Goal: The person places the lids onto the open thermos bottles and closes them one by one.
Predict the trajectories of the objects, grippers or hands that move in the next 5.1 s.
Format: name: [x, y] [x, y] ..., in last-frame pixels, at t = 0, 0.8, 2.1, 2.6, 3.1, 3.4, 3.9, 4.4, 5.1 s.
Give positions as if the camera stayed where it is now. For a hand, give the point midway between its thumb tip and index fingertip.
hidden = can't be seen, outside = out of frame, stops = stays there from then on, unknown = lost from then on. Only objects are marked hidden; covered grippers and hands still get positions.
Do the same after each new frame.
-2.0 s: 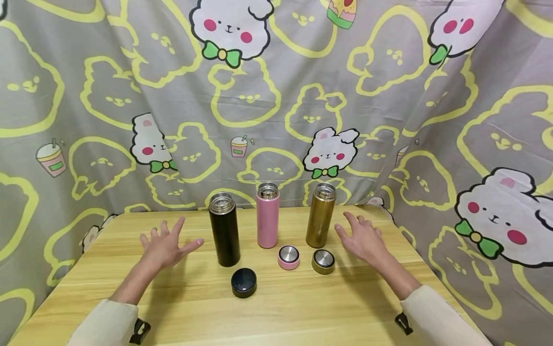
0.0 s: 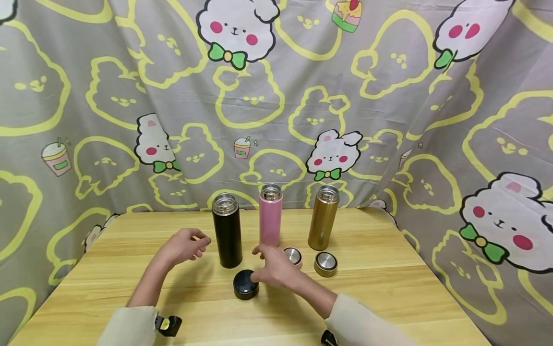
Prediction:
black thermos bottle: [228, 233] [228, 233] [228, 233] [228, 233] [228, 233] [228, 233] [229, 233] [244, 240] [258, 247]
black thermos lid: [245, 284] [242, 282] [265, 254] [275, 253] [279, 252] [279, 253] [282, 252] [288, 249] [292, 249]
left hand: [207, 243] [205, 239] [205, 223] [218, 225] [227, 226] [228, 228] [230, 229] [245, 236] [260, 245]
right hand: [252, 269] [239, 287] [261, 258] [271, 256] [275, 256] [275, 257] [278, 255] [285, 251] [290, 252]

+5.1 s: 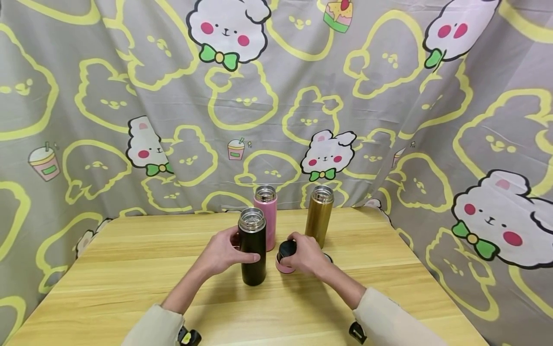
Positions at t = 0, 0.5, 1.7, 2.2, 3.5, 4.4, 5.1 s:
black thermos lid: [287, 250] [291, 232] [258, 199] [251, 207] [250, 212] stops
right hand: [285, 253] [287, 234] [253, 200] [244, 209] stops

